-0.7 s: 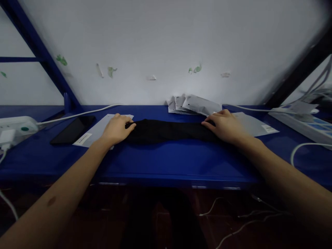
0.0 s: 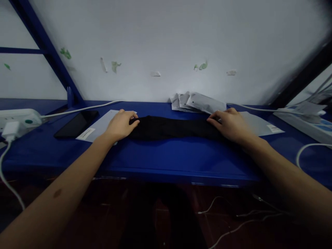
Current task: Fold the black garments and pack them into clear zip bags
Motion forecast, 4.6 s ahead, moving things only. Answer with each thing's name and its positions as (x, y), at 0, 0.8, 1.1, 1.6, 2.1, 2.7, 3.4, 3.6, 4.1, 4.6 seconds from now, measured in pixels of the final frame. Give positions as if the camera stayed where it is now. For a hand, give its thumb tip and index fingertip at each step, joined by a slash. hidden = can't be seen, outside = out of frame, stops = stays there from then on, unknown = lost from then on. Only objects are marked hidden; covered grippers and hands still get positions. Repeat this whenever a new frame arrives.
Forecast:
black garment: (173, 128) (172, 128) (173, 128) (172, 130) (172, 129) (173, 129) (178, 129) (162, 129) (170, 135) (191, 141)
left hand: (138, 122)/(138, 121) (138, 122)/(138, 121) (138, 122)/(138, 121) (138, 123)/(138, 121) (138, 122)/(138, 118) (191, 153)/(184, 143) (189, 151)/(186, 155) (189, 150)/(186, 156) (206, 166)/(193, 162) (169, 134)/(168, 138)
right hand: (208, 120)/(209, 121) (209, 120)/(209, 122) (209, 121)/(209, 121) (208, 121)/(208, 122) (208, 121)/(209, 122) (209, 116)/(208, 118) (196, 84)/(190, 85) (158, 104)/(153, 102) (162, 128)/(151, 121) (180, 125)/(178, 122)

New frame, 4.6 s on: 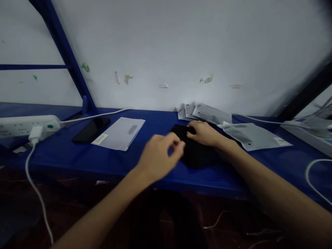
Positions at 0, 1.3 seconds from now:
flat translucent zip bag with label: (120, 133) (158, 125)
left hand: (178, 141)/(177, 145) (162, 135)/(163, 135)

